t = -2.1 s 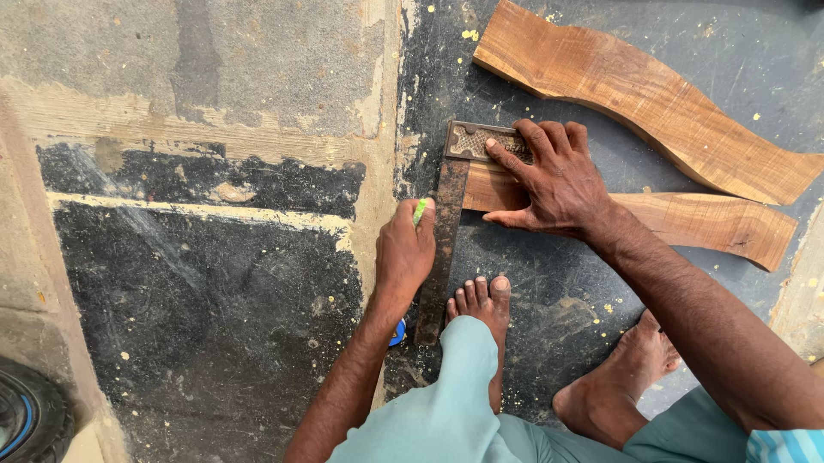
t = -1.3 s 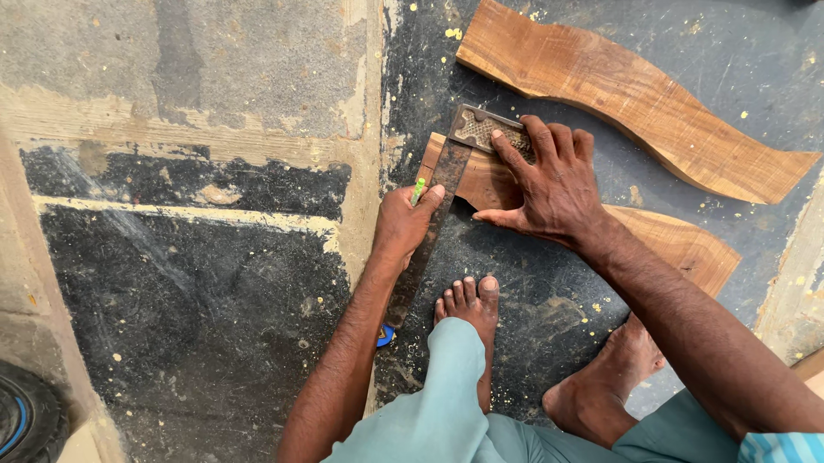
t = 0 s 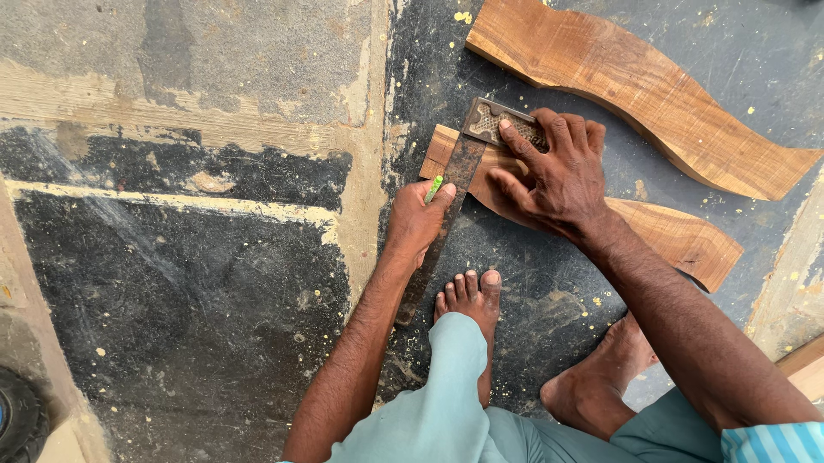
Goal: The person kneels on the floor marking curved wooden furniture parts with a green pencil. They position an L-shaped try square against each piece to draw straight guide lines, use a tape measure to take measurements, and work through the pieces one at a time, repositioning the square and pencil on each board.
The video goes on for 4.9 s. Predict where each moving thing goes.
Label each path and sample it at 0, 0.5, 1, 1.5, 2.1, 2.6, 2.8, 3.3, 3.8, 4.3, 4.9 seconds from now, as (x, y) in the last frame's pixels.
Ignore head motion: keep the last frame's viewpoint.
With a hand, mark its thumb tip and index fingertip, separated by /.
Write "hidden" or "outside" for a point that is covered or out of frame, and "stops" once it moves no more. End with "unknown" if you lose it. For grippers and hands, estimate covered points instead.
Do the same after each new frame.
green pencil: (434, 188) (433, 188) (433, 187) (428, 186) (421, 200) (425, 200) (426, 194) stops
narrow curved wooden piece with a knot: (586, 219) (587, 216) (587, 216) (587, 216) (603, 213) (599, 213) (590, 216) stops
left hand: (452, 188)/(451, 207) (455, 184)/(448, 208) (453, 181)/(443, 211) (447, 181)/(431, 217) (437, 181)/(436, 166) (440, 186)/(435, 167) (443, 184)/(445, 169) stops
right hand: (493, 177)/(505, 130) (507, 157)/(497, 127) (507, 158)/(498, 129) (504, 158)/(496, 130) (481, 215)/(496, 135) (495, 177)/(495, 136) (509, 164)/(496, 124) (502, 199)/(484, 101) (501, 195)/(487, 101) stops

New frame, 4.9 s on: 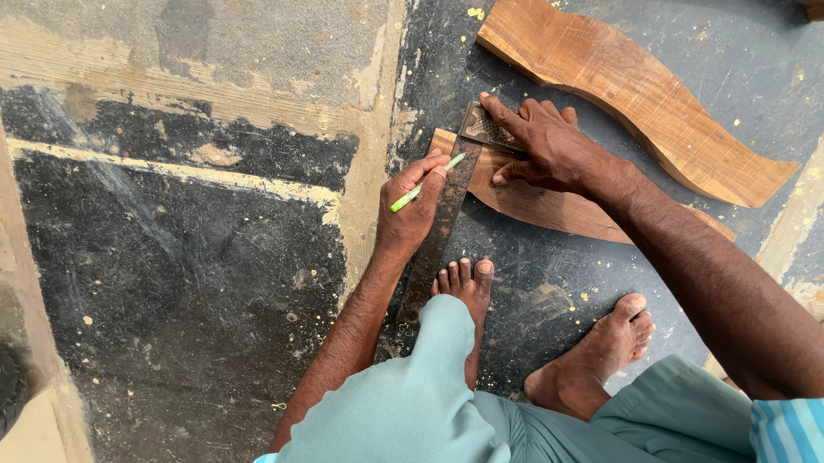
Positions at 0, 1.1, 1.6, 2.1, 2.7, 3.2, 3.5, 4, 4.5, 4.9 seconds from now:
metal try square: (465, 161) (467, 161) (471, 148) (474, 140) (462, 158) (464, 164) (468, 165) (465, 166) (471, 166) (473, 169)
green pencil: (426, 183) (433, 184) (448, 176) (435, 186) (581, 170) (561, 182) (564, 183) (546, 218) (498, 202) (483, 227)
left hand: (441, 174)/(444, 160) (449, 171)/(452, 158) (461, 169)/(467, 156) (461, 165)/(466, 155) (447, 189)/(474, 170) (455, 189)/(469, 150) (457, 189)/(471, 155) stops
right hand: (497, 186)/(487, 101) (476, 178)/(487, 98) (475, 178)/(492, 101) (471, 178)/(472, 152) (551, 139)/(582, 130) (526, 166)/(548, 147) (531, 167)/(547, 148) (539, 180)/(541, 170) (488, 188)/(492, 171) (474, 216)/(480, 195)

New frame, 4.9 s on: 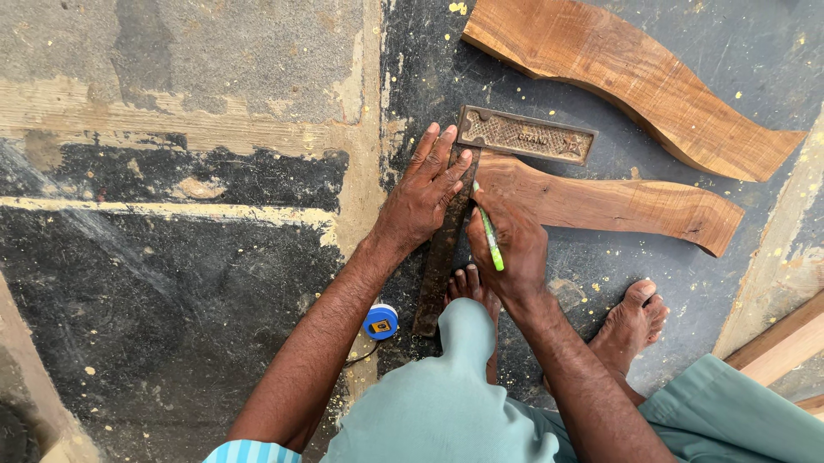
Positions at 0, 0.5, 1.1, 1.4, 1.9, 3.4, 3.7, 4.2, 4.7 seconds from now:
metal try square: (469, 166) (467, 166) (459, 161) (486, 131) outside (767, 250) stops
green pencil: (488, 228) (524, 157) (457, 237) (488, 229) outside (715, 305) (688, 226) (662, 231) (686, 215)
narrow curved wooden piece with a knot: (587, 205) (587, 205) (587, 205) (587, 205) (549, 201) (557, 200) (557, 200) (539, 199) (566, 165)
blue tape measure: (380, 323) (380, 323) (380, 323) (380, 323) (380, 323) (375, 320) (391, 321) (391, 240) (450, 86)
left hand: (455, 185)/(473, 152) (456, 184)/(473, 152) (446, 181)/(462, 149) (404, 172)/(384, 116) (430, 206)/(440, 133) (358, 311)/(334, 296) (380, 312)/(374, 292) (378, 208)/(369, 215) (439, 92)/(406, 37)
right hand: (478, 217)/(481, 196) (502, 155)/(498, 148) (433, 251)/(442, 249) (445, 232)/(448, 227) outside (687, 300)/(717, 299) (652, 261)/(716, 199) (638, 252)/(685, 206) (644, 232)/(718, 191)

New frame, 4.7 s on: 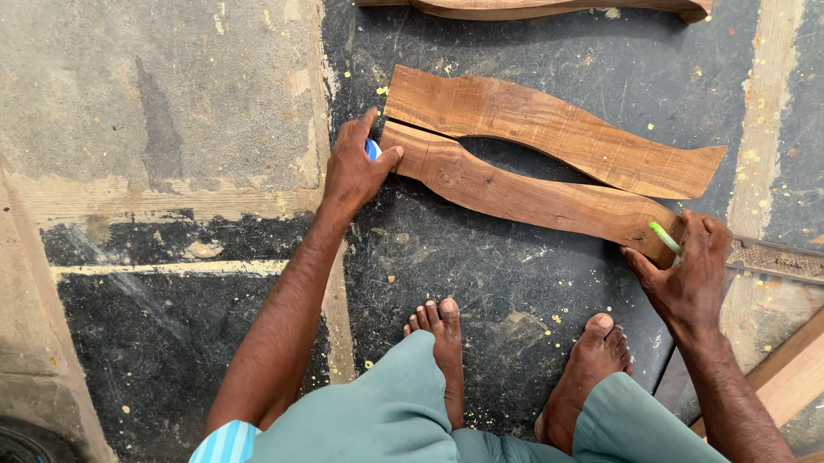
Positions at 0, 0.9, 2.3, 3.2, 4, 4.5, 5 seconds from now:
green pencil: (666, 239) (668, 239) (736, 265) (619, 264) (587, 161) (616, 103) (604, 123)
narrow curved wooden piece with a knot: (530, 201) (506, 231) (524, 232) stops
blue tape measure: (372, 150) (372, 211) (480, 236) (607, 272) (596, 114) outside outside
left hand: (402, 151)/(370, 110) (376, 202)/(360, 182) (473, 227)/(464, 219) (518, 184)/(524, 185) (579, 81)/(584, 82) (515, 4)/(507, 8) outside
right hand: (628, 260)/(692, 213) (625, 268)/(683, 216) (699, 254)/(685, 255) (583, 249)/(583, 239) (566, 120)/(551, 131) (599, 76)/(596, 72) (584, 101)/(591, 92)

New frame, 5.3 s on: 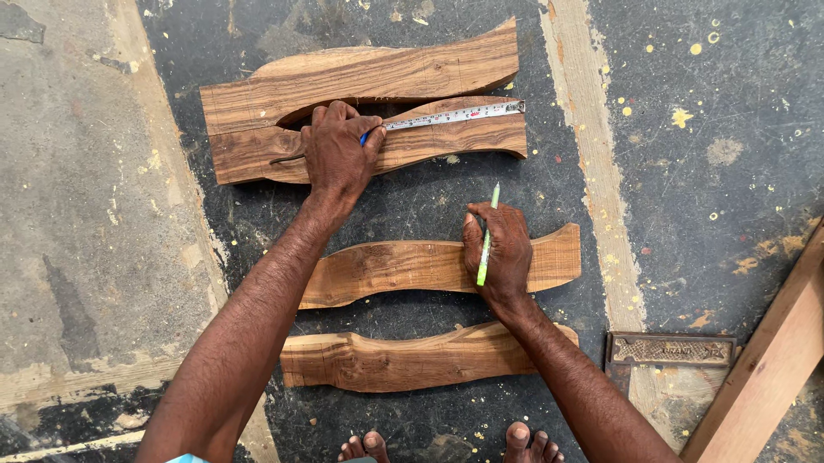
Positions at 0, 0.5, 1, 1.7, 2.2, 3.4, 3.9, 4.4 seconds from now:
green pencil: (488, 235) (484, 235) (487, 239) (685, 398) (585, 389) (575, 355) (575, 354) (590, 337)
blue tape measure: (363, 136) (356, 79) (355, 94) (411, 353) (429, 338) stops
left hand: (386, 134)/(378, 125) (378, 78)/(368, 71) (377, 90)/(368, 83) (432, 347)/(426, 339) (443, 333)/(435, 324) stops
right hand: (467, 220)/(472, 209) (463, 221)/(467, 210) (467, 223)/(470, 213) (682, 362)/(667, 342) (564, 370)/(554, 348) (537, 337)/(536, 329) (540, 338)/(540, 329) (564, 319)/(574, 300)

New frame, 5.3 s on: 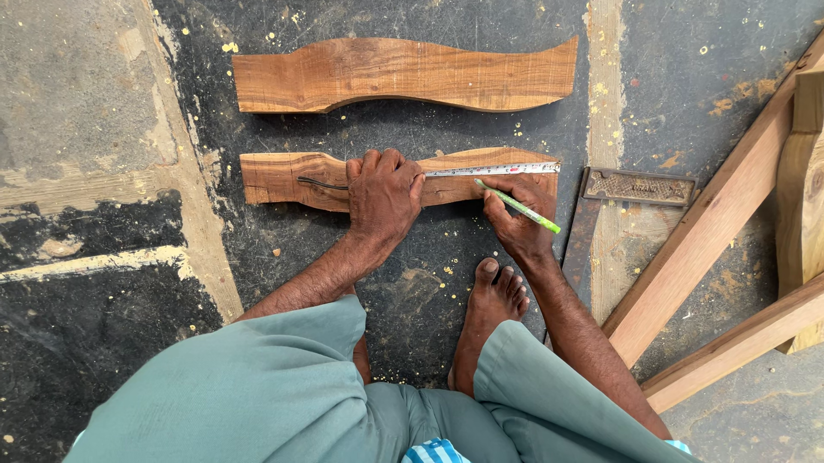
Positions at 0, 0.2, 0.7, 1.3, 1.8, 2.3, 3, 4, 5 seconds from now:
green pencil: (518, 206) (519, 204) (517, 201) (518, 198) (616, 206) (583, 157) (562, 115) (535, 116) (533, 111)
blue tape measure: (409, 184) (408, 184) (409, 184) (410, 184) (409, 92) (405, 92) (405, 92) (412, 94) (413, 94)
left hand: (424, 179)/(415, 174) (423, 179)/(416, 173) (423, 179)/(414, 174) (424, 178)/(416, 172) (422, 92)/(416, 98) (421, 87)/(412, 85) (422, 92)/(412, 91) (427, 90)/(418, 89) (429, 90)/(418, 87)
right hand: (489, 193)/(486, 183) (488, 189)/(486, 181) (486, 185)/(485, 180) (486, 187)/(485, 181) (585, 183)/(587, 172) (552, 132)/(543, 128) (528, 103)/(527, 96) (498, 100)/(497, 93) (499, 100)/(496, 93)

